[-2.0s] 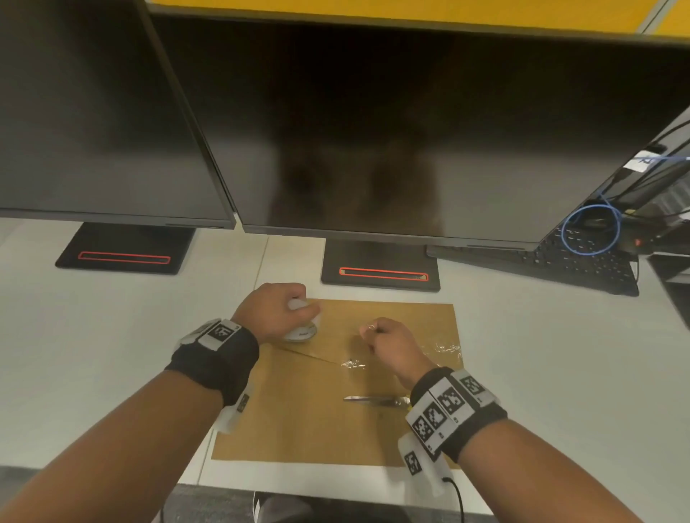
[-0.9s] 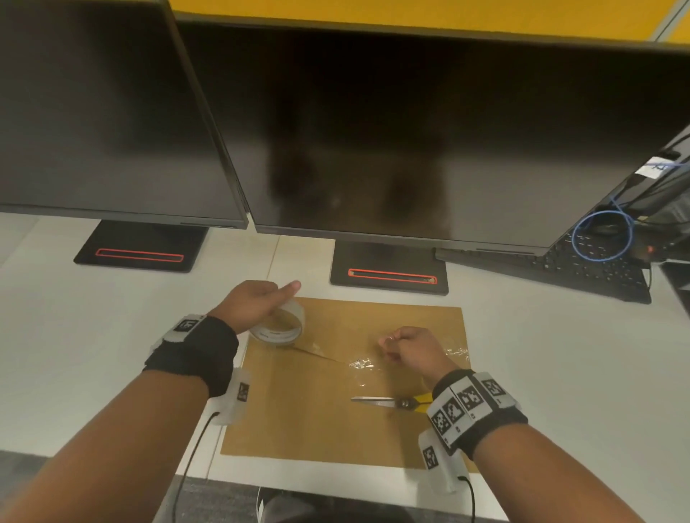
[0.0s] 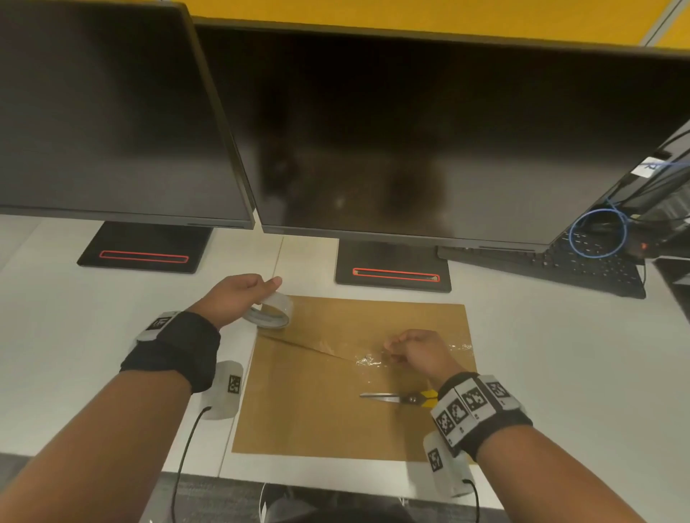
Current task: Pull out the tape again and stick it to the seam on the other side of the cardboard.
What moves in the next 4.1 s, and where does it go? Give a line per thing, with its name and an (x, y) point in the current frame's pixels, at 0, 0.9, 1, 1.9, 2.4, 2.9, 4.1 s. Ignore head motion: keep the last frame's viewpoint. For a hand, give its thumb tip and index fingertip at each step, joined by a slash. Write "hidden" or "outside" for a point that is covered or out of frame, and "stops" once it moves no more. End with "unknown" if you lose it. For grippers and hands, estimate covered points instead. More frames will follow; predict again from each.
roll of clear tape: (267, 310) (262, 305) (264, 309) hidden hidden hidden (232, 301)
left hand: (279, 276)/(264, 302) (278, 277)/(259, 296) (283, 283)/(263, 300) (270, 306)/(256, 301) (267, 311)/(256, 311) (257, 321)/(254, 320) (247, 327)/(259, 321)
right hand: (383, 344)/(389, 348) (388, 345)/(389, 348) (392, 346)/(393, 349) (388, 360)/(384, 370) (381, 360)/(385, 367) (382, 361)/(383, 368) (303, 356)/(292, 347)

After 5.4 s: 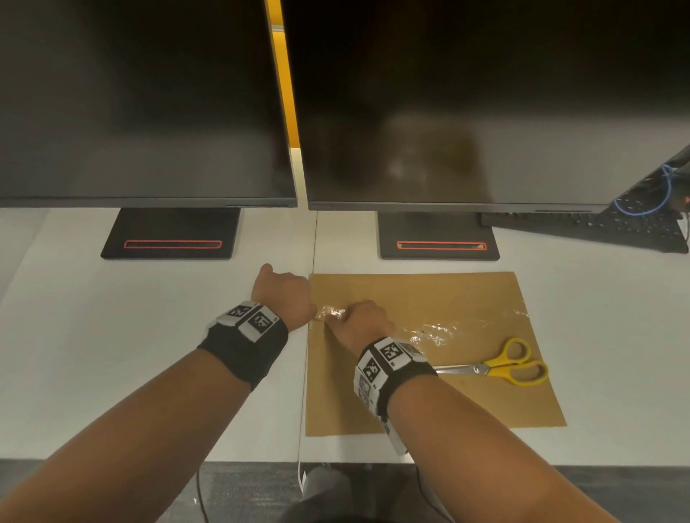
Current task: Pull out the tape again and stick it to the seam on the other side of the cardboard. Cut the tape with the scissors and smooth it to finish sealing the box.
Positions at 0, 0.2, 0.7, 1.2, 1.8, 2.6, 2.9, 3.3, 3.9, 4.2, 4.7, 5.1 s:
roll of clear tape: hidden hidden (290, 301) (290, 303) (277, 295) (270, 304) stops
yellow-handled scissors: (488, 368) (488, 368) (488, 368) (488, 368) (488, 368) (488, 368) (488, 368) (505, 376) (494, 354) (452, 324) (364, 337) (342, 326)
left hand: (309, 296)/(294, 308) (323, 301)/(299, 304) (316, 300)/(294, 305) (312, 298)/(296, 307) (297, 322)/(279, 330) (371, 341)/(389, 312) (404, 349)/(411, 318) (423, 338)/(409, 318) (423, 330)/(409, 311) (411, 303)/(407, 284) (337, 304)/(342, 301) (318, 292)/(323, 289)
right hand: (327, 312)/(348, 321) (317, 310)/(348, 324) (318, 312)/(334, 319) (309, 310)/(341, 322) (311, 307)/(337, 319) (427, 319)/(416, 317) (460, 339)/(444, 332) (512, 386)/(489, 367) (490, 367)/(481, 348) (449, 337)/(440, 317) (370, 339)/(368, 322) (355, 351)/(344, 318)

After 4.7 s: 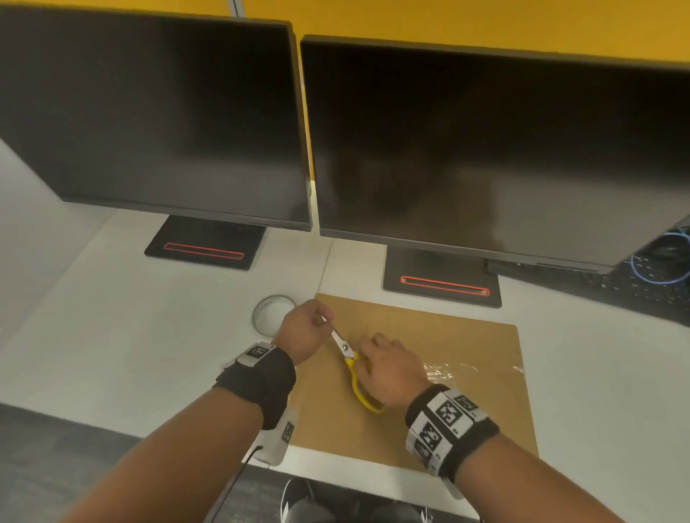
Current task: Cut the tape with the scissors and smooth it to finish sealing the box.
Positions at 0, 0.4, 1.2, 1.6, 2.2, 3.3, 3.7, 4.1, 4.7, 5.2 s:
roll of clear tape: (275, 315) (275, 315) (277, 303) (273, 299) (277, 296) (268, 295) (268, 302) (296, 308) (365, 313) (503, 325)
yellow-handled scissors: (348, 357) (331, 344) (350, 343) (341, 337) (340, 337) (343, 340) (374, 333) (390, 330) (469, 358) (556, 387)
left hand: (331, 323)/(335, 320) (316, 310)/(320, 307) (286, 321)/(304, 298) (303, 332)/(303, 300) (305, 332)/(307, 299) (305, 333)/(298, 292) (290, 317)/(297, 294) (311, 324)/(321, 304) (371, 338)/(390, 313) (501, 352)/(526, 334)
right hand: (355, 361)/(358, 346) (340, 370)/(337, 338) (369, 356)/(352, 332) (361, 345)/(345, 325) (358, 340)/(347, 334) (357, 349)/(347, 333) (384, 357)/(380, 329) (401, 349)/(395, 325) (480, 380)/(471, 352) (566, 410)/(559, 398)

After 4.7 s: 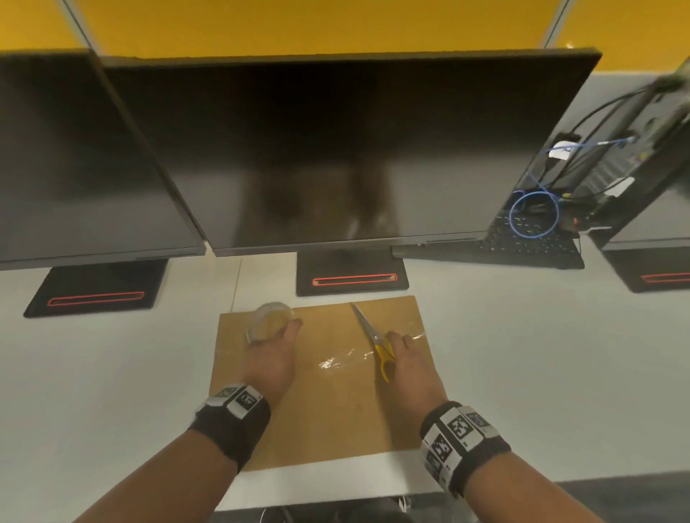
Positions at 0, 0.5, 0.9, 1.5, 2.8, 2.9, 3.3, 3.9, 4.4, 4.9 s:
roll of clear tape: (272, 325) (402, 306) (436, 294) (443, 302) stops
yellow-handled scissors: (378, 344) (462, 349) (481, 360) (475, 385) (457, 383) stops
left hand: (283, 348)/(299, 319) (407, 330)/(426, 309) (434, 319)/(444, 301) (431, 322)/(449, 314) (294, 412)/(256, 352) (291, 414)/(245, 351) (289, 413)/(244, 350) (285, 381)/(242, 347) (220, 347)/(215, 324) (217, 345)/(205, 333)
right hand: (392, 361)/(382, 337) (470, 368)/(465, 359) (485, 376)/(481, 367) (477, 406)/(473, 383) (314, 383)/(306, 352) (314, 384)/(305, 352) (294, 404)/(285, 355) (308, 396)/(285, 356) (313, 397)/(285, 356) (307, 392)/(283, 353)

